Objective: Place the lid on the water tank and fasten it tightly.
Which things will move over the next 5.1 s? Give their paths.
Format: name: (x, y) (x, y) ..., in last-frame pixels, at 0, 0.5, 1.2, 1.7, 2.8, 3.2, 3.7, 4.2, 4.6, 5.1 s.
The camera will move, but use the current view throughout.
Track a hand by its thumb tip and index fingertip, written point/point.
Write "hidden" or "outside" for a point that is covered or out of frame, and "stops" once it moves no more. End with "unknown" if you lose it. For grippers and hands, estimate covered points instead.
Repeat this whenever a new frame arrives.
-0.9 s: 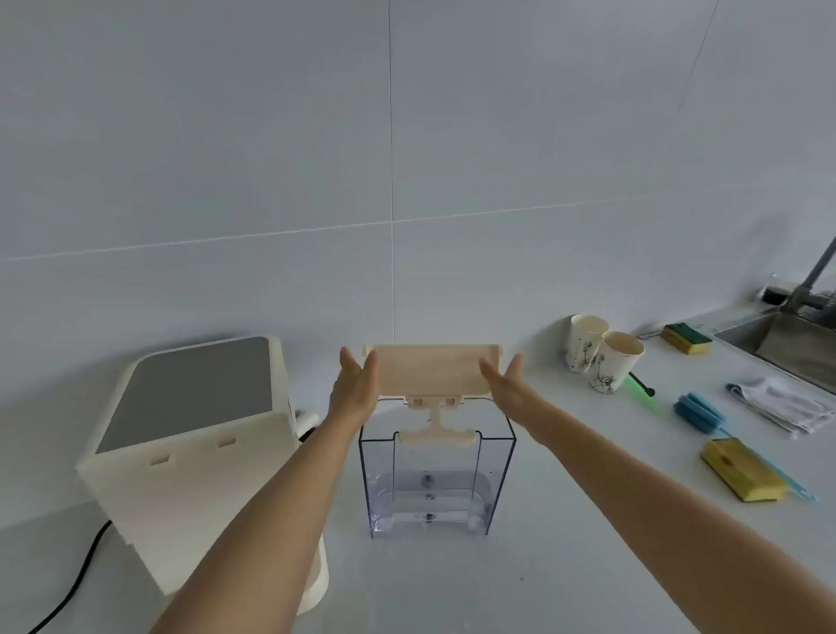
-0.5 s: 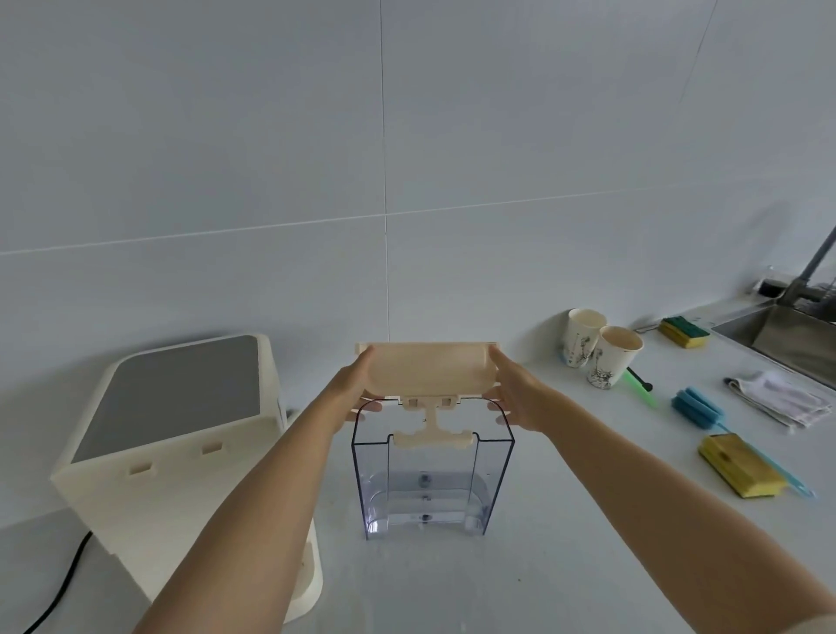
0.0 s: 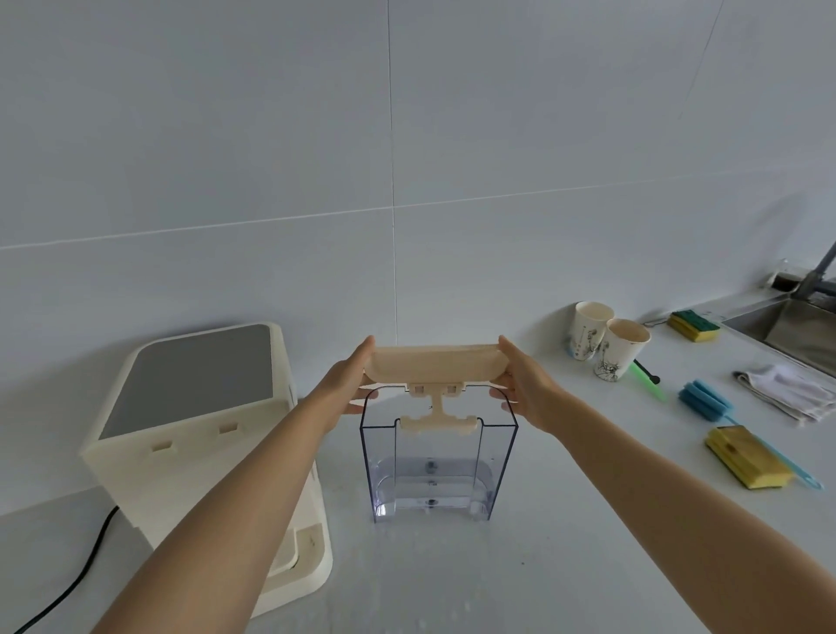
cream plastic tank lid: (436, 366) (437, 390) (438, 403) (438, 403) (434, 424) (431, 425) (433, 419) (435, 419) (434, 411) (437, 407)
clear plastic water tank: (435, 457) (435, 457) (435, 457) (437, 465) (439, 499) (430, 505) (432, 504) (431, 504) (429, 479) (435, 474)
left hand: (372, 337)/(385, 366) (370, 383)/(384, 385) (374, 410)/(380, 393) (393, 406)/(359, 422) (412, 388)/(412, 396) (418, 384)/(422, 391) (473, 438)/(411, 412) (471, 453)/(415, 405) (432, 458)/(412, 421) (396, 438)/(387, 384)
right hand: (496, 340)/(482, 367) (498, 383)/(498, 373) (499, 409)/(489, 385) (481, 384)/(488, 381) (436, 445)/(456, 451) (438, 406)/(455, 430) (400, 395)/(398, 363) (399, 404)/(399, 370) (435, 395)/(443, 366) (465, 419)/(476, 380)

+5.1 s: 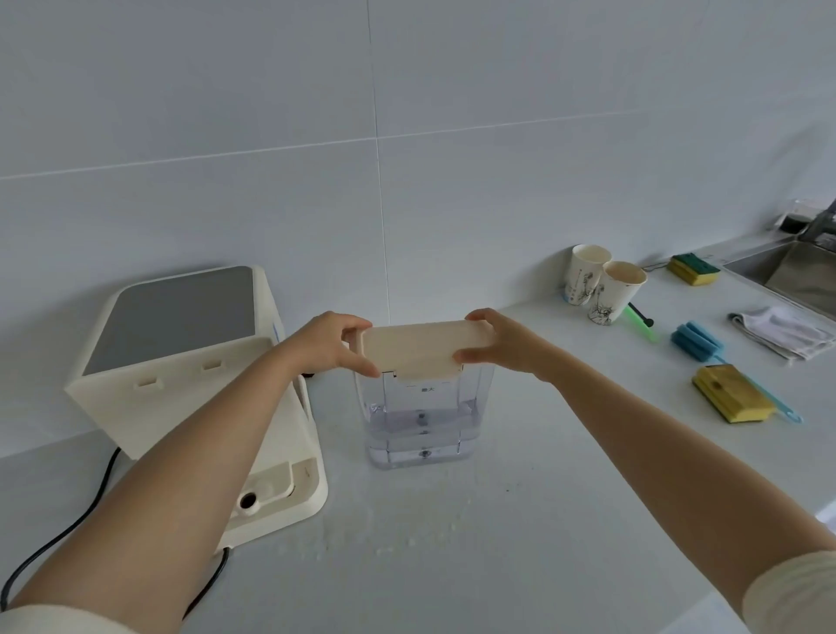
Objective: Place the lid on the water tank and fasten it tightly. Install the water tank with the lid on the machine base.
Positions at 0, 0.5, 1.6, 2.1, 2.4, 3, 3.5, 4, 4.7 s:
cream plastic tank lid: (423, 345) (424, 353) (411, 343) (293, 324) (188, 324) (162, 338) (176, 350) (188, 370) (196, 381)
clear plastic water tank: (423, 410) (423, 417) (410, 412) (312, 413) (218, 425) (188, 433) (198, 438) (208, 451) (218, 457)
left hand: (381, 374)/(373, 324) (382, 396)/(359, 335) (387, 414)/(361, 367) (274, 431)/(256, 388) (169, 449)/(158, 396) (134, 455)/(118, 400) (144, 460)/(137, 418) (160, 472)/(144, 420) (166, 479)/(146, 430)
right hand: (450, 356)/(463, 319) (461, 384)/(483, 316) (440, 415)/(461, 364) (347, 411)/(374, 343) (259, 413)/(285, 351) (225, 429)/(250, 359) (230, 435)/(251, 365) (237, 451)/(264, 376) (244, 456)/(270, 387)

